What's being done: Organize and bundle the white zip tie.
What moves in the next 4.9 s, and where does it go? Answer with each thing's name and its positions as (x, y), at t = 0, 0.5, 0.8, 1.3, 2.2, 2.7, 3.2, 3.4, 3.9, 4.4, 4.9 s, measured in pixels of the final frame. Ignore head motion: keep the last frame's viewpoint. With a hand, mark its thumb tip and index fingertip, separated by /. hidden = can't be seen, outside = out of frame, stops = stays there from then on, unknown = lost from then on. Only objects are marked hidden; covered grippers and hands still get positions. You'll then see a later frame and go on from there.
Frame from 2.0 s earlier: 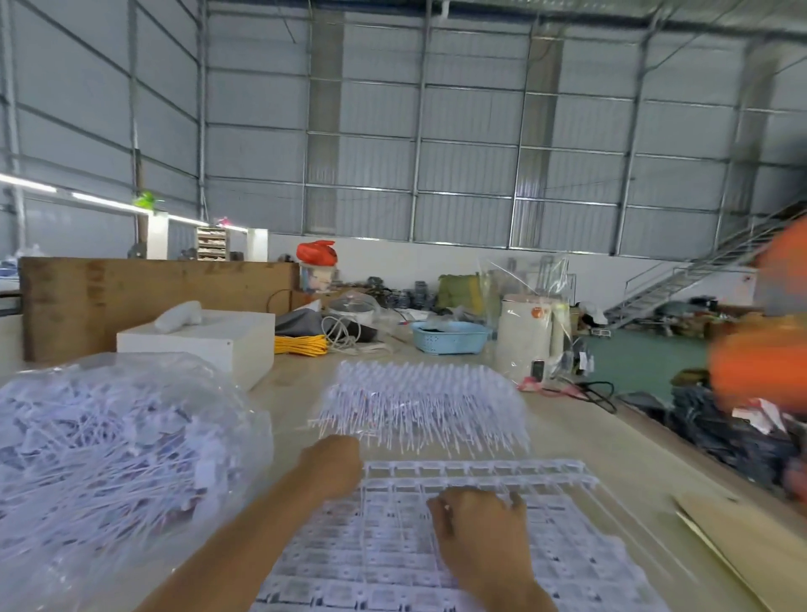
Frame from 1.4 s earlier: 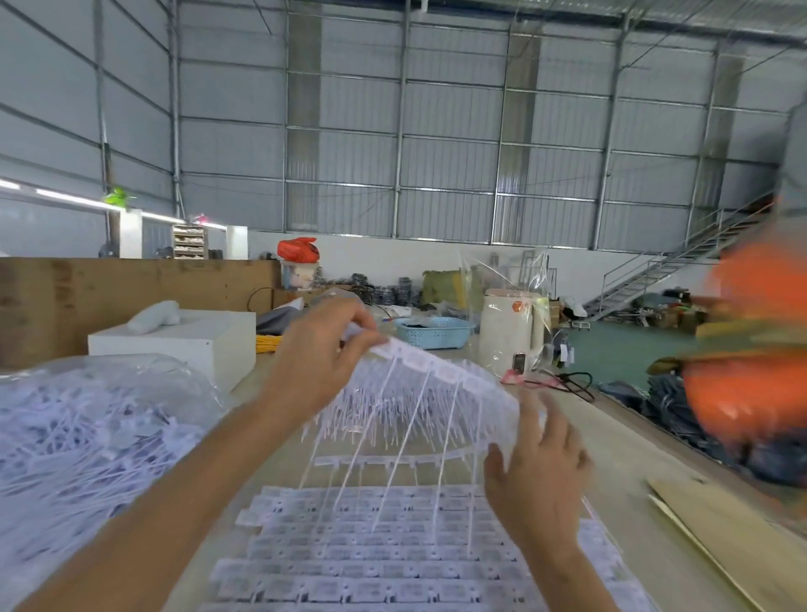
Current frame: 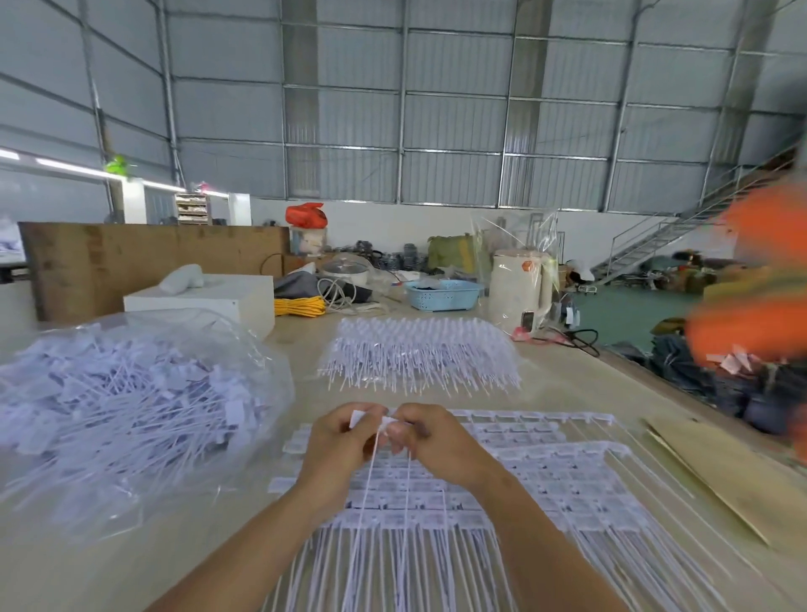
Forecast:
strip of white zip ties: (504, 453) (502, 411) (527, 451) (517, 472) (470, 394) (498, 455) (497, 452) (494, 446) (519, 435) (511, 437) (509, 439)
small bunch of white zip ties: hidden hidden (341, 418) (376, 447) (324, 429) (370, 453) (357, 453) (346, 454) (200, 332) hidden hidden
left hand: (379, 410)/(389, 419) (373, 413)/(358, 424) (344, 383)/(357, 400) (397, 393)/(411, 421) (354, 367)/(356, 390) (391, 385)/(409, 413) (378, 380)/(381, 415) (380, 388)/(378, 421) (236, 323)/(216, 347) (247, 379)/(223, 355) (263, 361)/(237, 338)
right hand: (386, 422)/(391, 447) (363, 416)/(357, 422) (401, 384)/(403, 407) (381, 415)/(362, 393) (459, 349)/(473, 388) (375, 413)/(370, 396) (375, 422)/(398, 446) (376, 420)/(389, 436) (405, 402)/(432, 424) (399, 406)/(419, 428) (396, 410)/(395, 399)

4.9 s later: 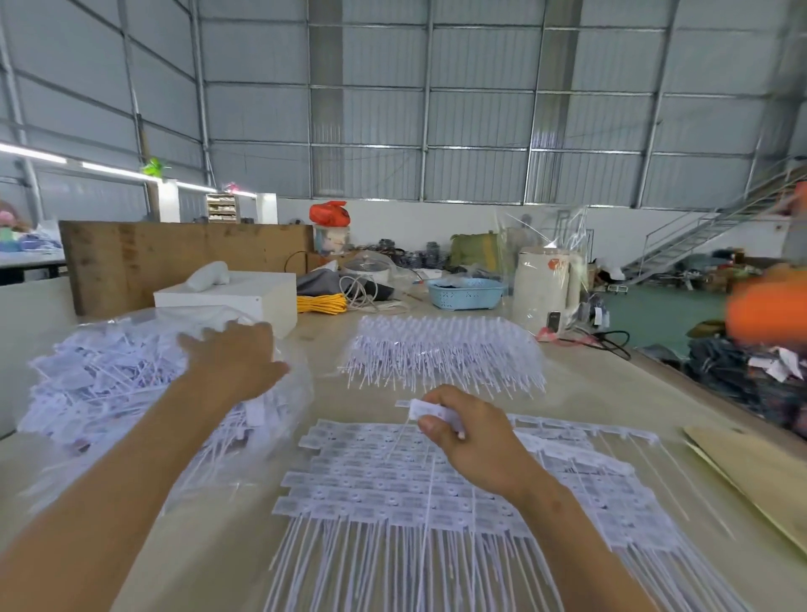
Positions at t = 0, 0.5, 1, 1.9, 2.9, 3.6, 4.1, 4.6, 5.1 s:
strip of white zip ties: (536, 445) (530, 441) (536, 456) (551, 483) (463, 378) (438, 416) (441, 427) (473, 400) (466, 410)
small bunch of white zip ties: hidden hidden (394, 467) (401, 455) (343, 436) (381, 447) (372, 468) (242, 308) hidden
left hand: (284, 357)/(260, 334) (418, 394)/(432, 414) (412, 393)/(402, 439) (420, 391)/(419, 424) (380, 361)/(381, 393) (409, 381)/(411, 407) (419, 407)/(408, 435) (266, 251)/(272, 298) (202, 372)/(204, 347)
right hand: (418, 412)/(416, 400) (413, 422)/(430, 394) (415, 427)/(424, 435) (426, 419)/(411, 403) (454, 376)/(459, 405) (408, 414)/(421, 425) (425, 420)/(431, 429) (447, 392)/(466, 414) (438, 400)/(450, 418)

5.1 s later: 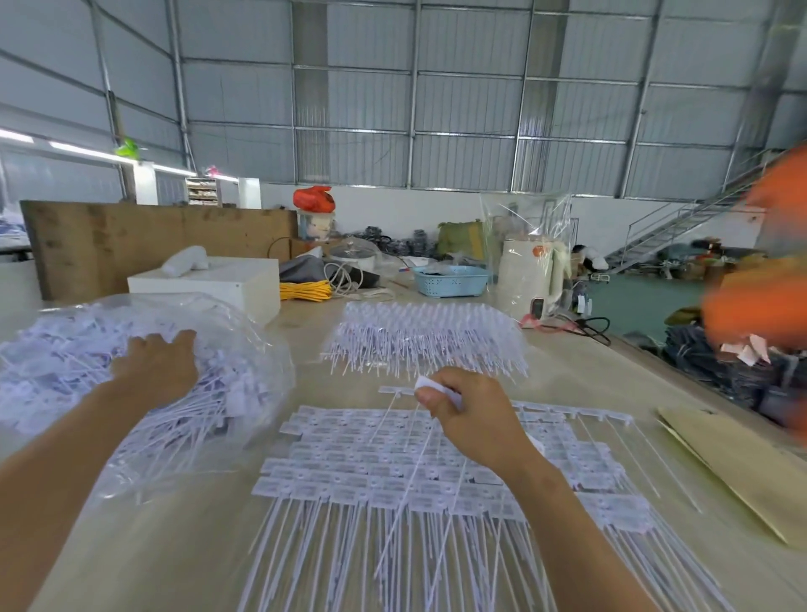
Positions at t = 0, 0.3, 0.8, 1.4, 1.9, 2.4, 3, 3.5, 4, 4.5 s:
strip of white zip ties: (446, 394) (432, 399) (431, 400) (413, 412) (430, 355) (426, 386) (414, 407) (458, 382) (465, 373) (469, 366)
small bunch of white zip ties: hidden hidden hidden (351, 456) (367, 415) (402, 432) (369, 423) (320, 438) hidden hidden
left hand: (178, 359)/(179, 333) (201, 336)/(203, 323) (407, 370)/(416, 410) (401, 399)/(382, 419) (362, 341)/(391, 381) (402, 372)/(417, 400) (398, 367)/(391, 401) (398, 375)/(366, 402) (198, 337)/(175, 325) (251, 333)/(234, 307)
right hand: (419, 384)/(430, 402) (415, 394)/(410, 400) (401, 396)/(411, 392) (392, 406)/(393, 417) (417, 359)/(418, 372) (416, 380)/(408, 380) (388, 403)/(396, 419) (433, 375)/(439, 391) (440, 365)/(455, 389) (454, 368)/(454, 372)

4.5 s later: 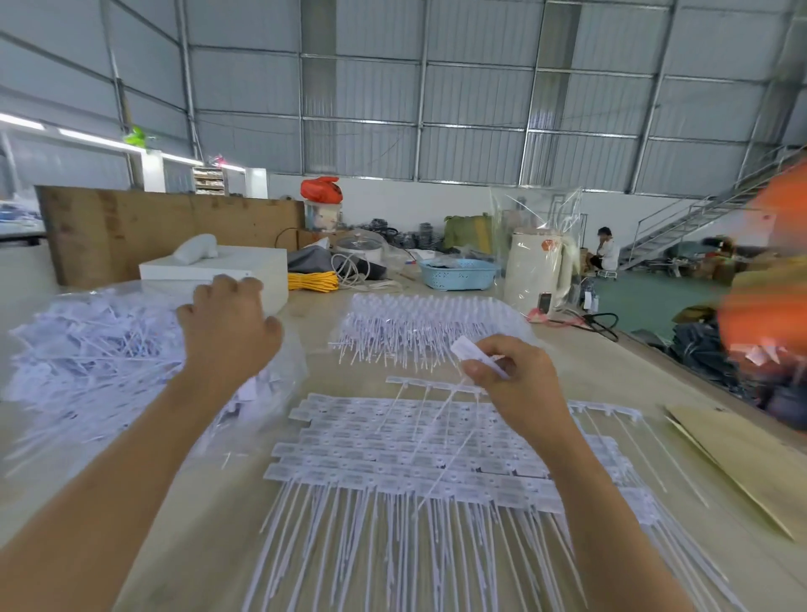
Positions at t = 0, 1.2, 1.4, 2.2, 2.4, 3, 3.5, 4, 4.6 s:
strip of white zip ties: (479, 356) (418, 408) (450, 406) (416, 391) (429, 405) hidden hidden hidden hidden
left hand: (263, 320)/(247, 293) (412, 374)/(407, 402) (402, 385)/(393, 402) (457, 420)/(412, 365) (450, 410)/(441, 400) (170, 368)/(149, 367) (183, 387)/(172, 361) (409, 424)/(413, 395) (414, 444)/(417, 430)
right hand: (464, 357)/(464, 362) (401, 399)/(407, 419) (431, 401)/(432, 413) (413, 373)/(412, 381) (434, 353)/(433, 353) (449, 400)/(462, 382) (455, 404)/(451, 401) (425, 412)/(435, 414) (448, 406)/(438, 415)

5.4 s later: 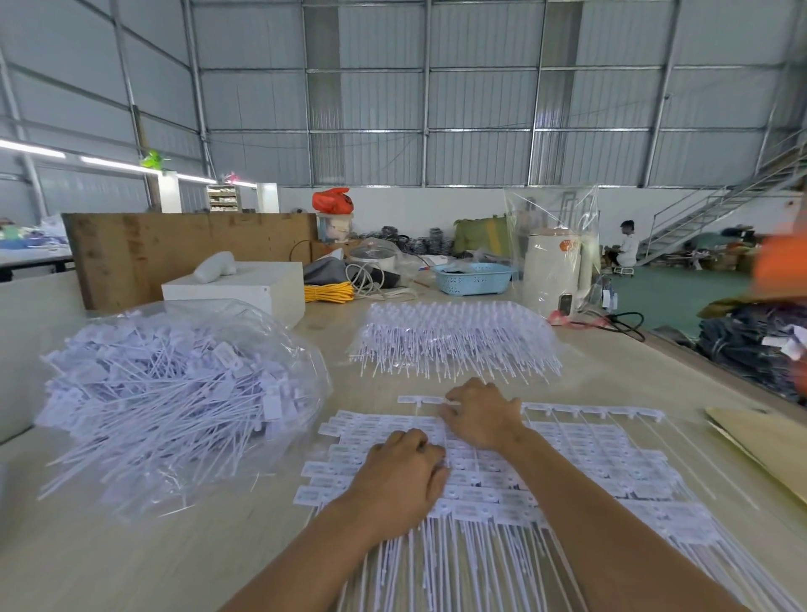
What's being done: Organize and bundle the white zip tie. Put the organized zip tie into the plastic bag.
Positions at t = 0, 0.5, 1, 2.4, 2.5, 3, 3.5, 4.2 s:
strip of white zip ties: (536, 408) (536, 385) (591, 161) (599, 448) (602, 453) (582, 473) (595, 486) (628, 455)
small bunch of white zip ties: hidden hidden hidden (292, 437) (377, 438) (420, 451) (408, 457) (336, 430)
left hand: (445, 459)/(443, 447) (453, 453)/(438, 434) (391, 412)/(383, 410) (364, 357)/(350, 398) (390, 380)/(393, 415) (438, 388)/(457, 448) (420, 404)/(419, 443) (407, 371)/(405, 403)
right hand: (440, 404)/(448, 394) (447, 368)/(448, 357) (531, 177)/(528, 146) (456, 377)/(470, 407) (438, 385)/(439, 403) (438, 418)/(422, 401) (421, 432)/(443, 455) (467, 413)/(495, 430)

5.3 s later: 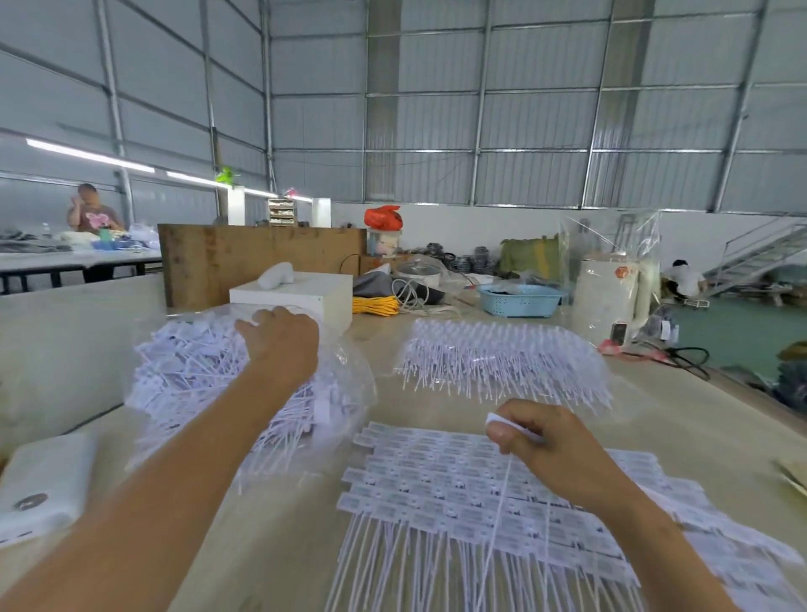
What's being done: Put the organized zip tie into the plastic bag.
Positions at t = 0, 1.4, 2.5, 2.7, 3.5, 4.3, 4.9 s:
strip of white zip ties: (630, 486) (745, 417) (643, 474) (506, 405) (480, 436) (469, 441) (472, 419)
small bunch of white zip ties: hidden (435, 485) (419, 469) (420, 448) hidden hidden hidden
left hand: (293, 347)/(289, 324) (460, 436)/(456, 479) (463, 430)/(451, 445) (449, 386)/(447, 421) (268, 347)/(249, 334) (462, 400)/(452, 428) (450, 379)/(484, 429)
right hand: (485, 422)/(506, 450) (544, 362)/(581, 392) (504, 430)/(508, 445) (507, 401)/(504, 421) (479, 429)/(473, 443) (469, 437)/(475, 464) (479, 424)/(460, 420)

